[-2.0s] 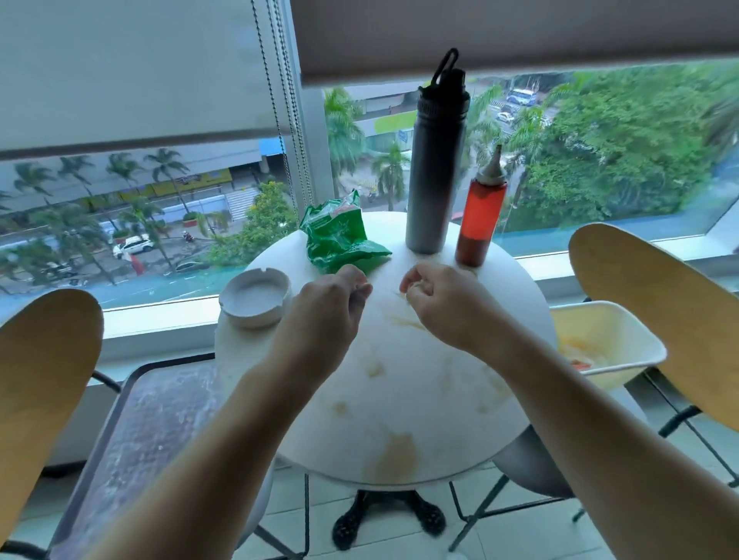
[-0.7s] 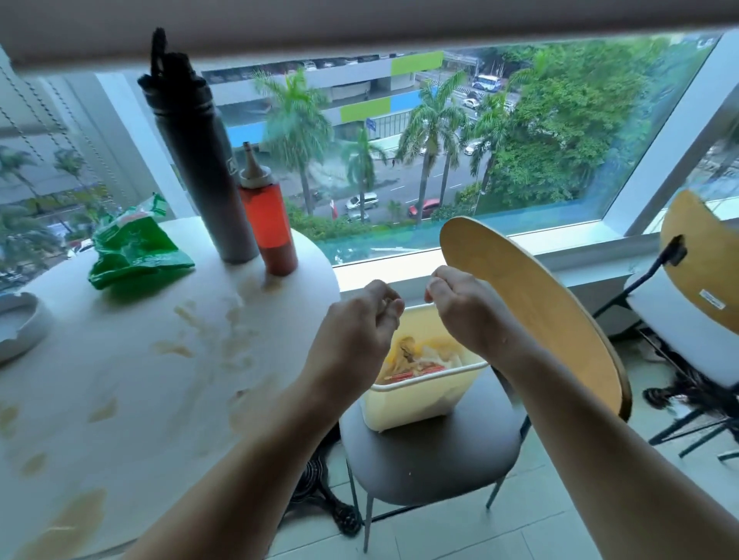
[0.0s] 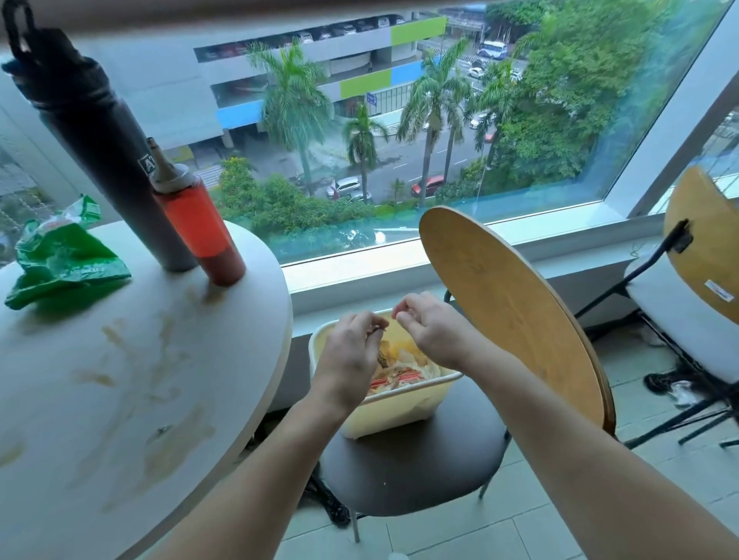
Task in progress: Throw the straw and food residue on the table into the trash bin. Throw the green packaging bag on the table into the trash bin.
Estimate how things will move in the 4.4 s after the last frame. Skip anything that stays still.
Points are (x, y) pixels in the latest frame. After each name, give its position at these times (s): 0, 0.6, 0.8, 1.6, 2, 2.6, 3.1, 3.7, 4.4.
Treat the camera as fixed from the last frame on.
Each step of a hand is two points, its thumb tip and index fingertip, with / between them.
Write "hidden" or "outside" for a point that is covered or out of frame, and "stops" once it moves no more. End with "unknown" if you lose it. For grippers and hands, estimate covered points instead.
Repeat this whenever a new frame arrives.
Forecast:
green packaging bag: (62, 261) (62, 261) (62, 261) (62, 261) (62, 261) (62, 261) (72, 270) (113, 302) (132, 275)
left hand: (379, 327)/(386, 323) (391, 345)/(384, 333) (380, 335)/(375, 335) (127, 363)/(141, 361) outside outside outside outside outside/(22, 325)
right hand: (399, 312)/(395, 317) (402, 315)/(403, 315) (383, 307)/(393, 313) (128, 337)/(148, 328) outside outside (6, 308)/(22, 242) (36, 309)/(87, 289) (27, 269)/(74, 276)

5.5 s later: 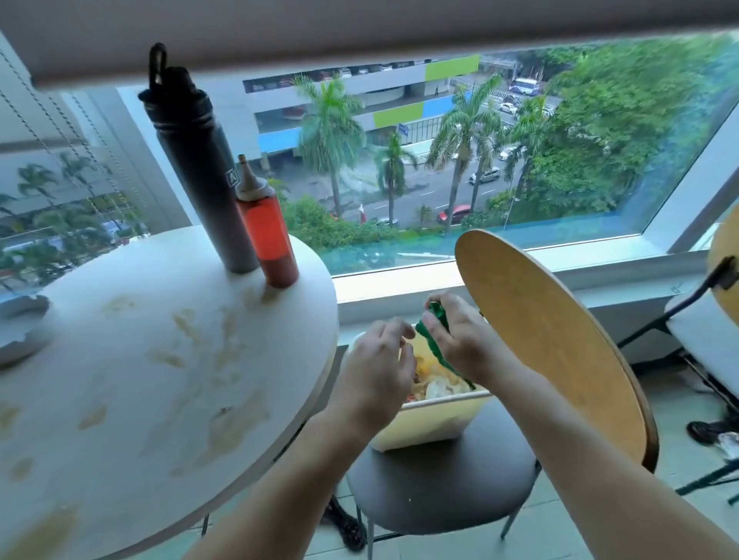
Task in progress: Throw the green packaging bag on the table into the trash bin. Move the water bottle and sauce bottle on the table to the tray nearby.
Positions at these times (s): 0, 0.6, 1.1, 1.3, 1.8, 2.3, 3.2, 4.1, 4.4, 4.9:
green packaging bag: (435, 331) (427, 353) (404, 390) (404, 390) (404, 390) (404, 390) (404, 390) hidden hidden hidden
black water bottle: (206, 173) (206, 173) (206, 173) (206, 173) (206, 173) (206, 173) (208, 172) (88, 186) outside outside
red sauce squeeze bottle: (267, 230) (267, 230) (267, 230) (267, 230) (267, 230) (267, 230) (269, 230) (170, 232) (69, 238) outside
left hand: (413, 342)/(415, 332) (406, 357)/(405, 346) (407, 353)/(402, 359) (406, 347)/(398, 354) (353, 331)/(335, 356) (192, 255)/(194, 273) (234, 208)/(218, 183) (125, 238)/(103, 213) outside outside
right hand: (428, 314)/(428, 310) (423, 347)/(426, 326) (414, 361)/(420, 333) (406, 334)/(416, 328) (344, 297)/(368, 318) (267, 257)/(284, 251) (247, 245)/(281, 226) (138, 249)/(193, 223) (28, 260)/(102, 231) outside

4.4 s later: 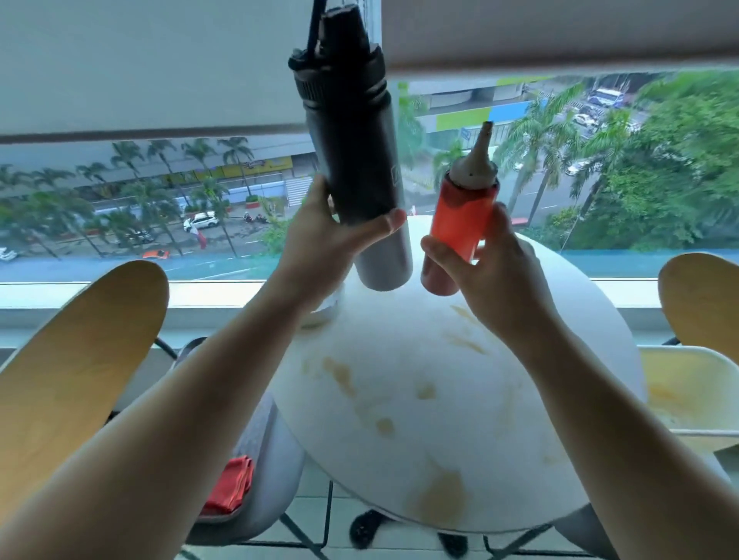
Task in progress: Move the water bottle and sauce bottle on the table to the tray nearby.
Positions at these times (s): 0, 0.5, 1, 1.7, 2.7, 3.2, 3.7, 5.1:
black water bottle: (358, 154) (206, 178) (83, 245) outside (134, 339) (160, 345) (165, 352) (165, 352)
red sauce squeeze bottle: (460, 222) (368, 211) (274, 232) (122, 264) (197, 346) (205, 358) (214, 366) (202, 363)
left hand: (403, 215)/(365, 184) (276, 260)/(234, 208) (180, 314)/(122, 265) (66, 321)/(36, 285) (169, 364)/(146, 340) (194, 366)/(174, 351) (197, 372)/(178, 358) (168, 343)/(167, 361)
right hand: (430, 238)/(473, 217) (333, 236)/(376, 211) (237, 262)/(286, 236) (84, 288)/(147, 259) (188, 367)/(200, 339) (193, 375)/(208, 353) (204, 382)/(216, 357) (159, 320)/(179, 324)

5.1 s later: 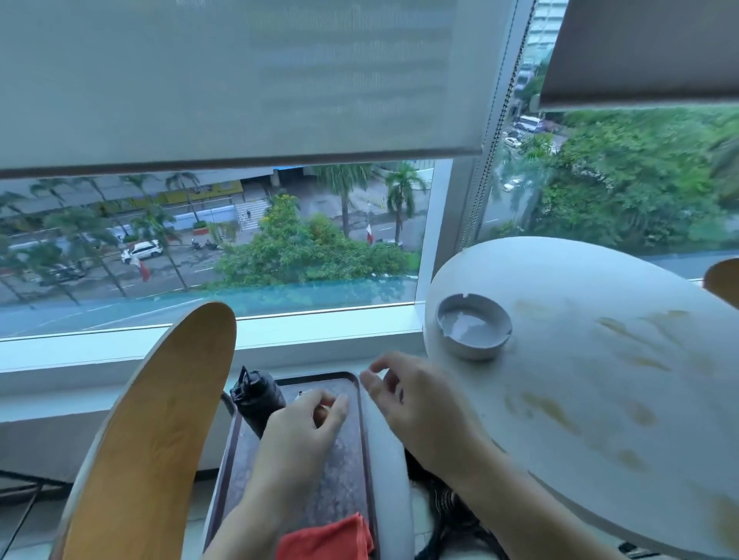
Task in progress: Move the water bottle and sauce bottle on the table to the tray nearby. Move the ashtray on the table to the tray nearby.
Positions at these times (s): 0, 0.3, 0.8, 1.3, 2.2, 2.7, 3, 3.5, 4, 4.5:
round white ashtray: (473, 326) (473, 326) (473, 326) (467, 327) (456, 317) (373, 366) (324, 427) (283, 474) (283, 484) (285, 480)
left hand: (345, 396)/(344, 418) (397, 337)/(393, 352) (460, 296)/(454, 306) (450, 299)/(438, 299) (428, 285)/(424, 294) (330, 338)/(335, 340) (281, 406)/(286, 402) (250, 470)/(260, 453) (258, 487)/(265, 467) (265, 499)/(269, 468)
right hand: (364, 372)/(370, 374) (450, 303)/(452, 311) (501, 286)/(505, 287) (494, 295)/(497, 299) (483, 288)/(494, 303) (398, 327)/(410, 340) (349, 388)/(361, 399) (313, 443)/(321, 455) (313, 463)/(317, 472) (315, 463)/(319, 471)

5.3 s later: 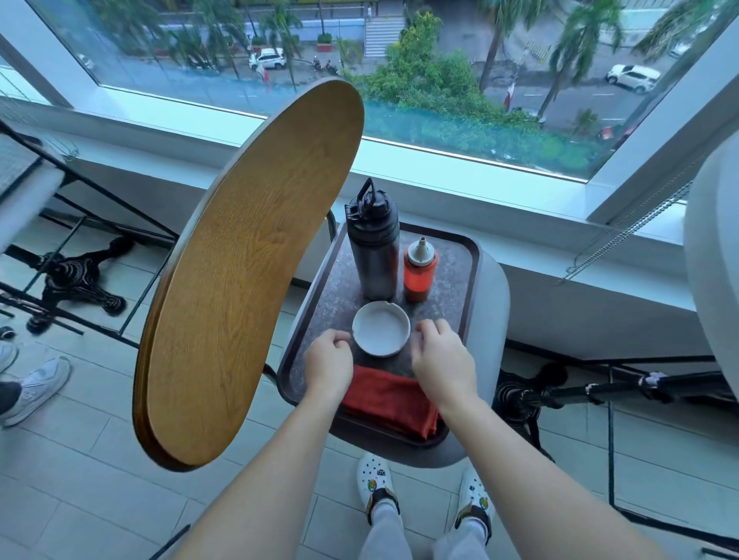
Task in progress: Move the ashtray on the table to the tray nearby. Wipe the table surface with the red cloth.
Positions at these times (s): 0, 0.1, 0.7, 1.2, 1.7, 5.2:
folded red cloth: (390, 401) (390, 401) (387, 402) (426, 378) outside outside
left hand: (334, 343)/(350, 335) (339, 354)/(354, 348) (373, 397)/(357, 371) (417, 351)/(414, 325) outside outside
right hand: (414, 335)/(419, 336) (407, 355)/(414, 353) (398, 402)/(412, 384) (449, 381)/(452, 383) outside outside

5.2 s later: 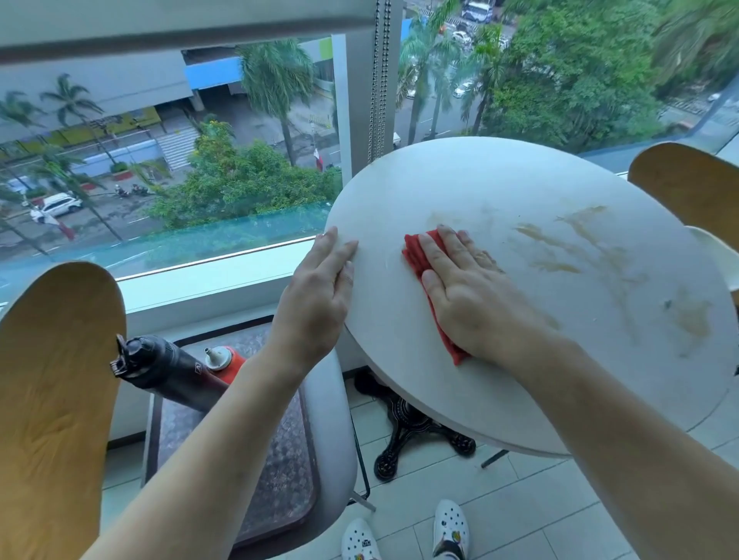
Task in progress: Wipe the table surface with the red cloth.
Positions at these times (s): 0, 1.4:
folded red cloth: (436, 289) (476, 278)
left hand: (346, 264)/(351, 237) (417, 280)/(408, 247)
right hand: (427, 266)/(424, 227) (467, 263)/(469, 220)

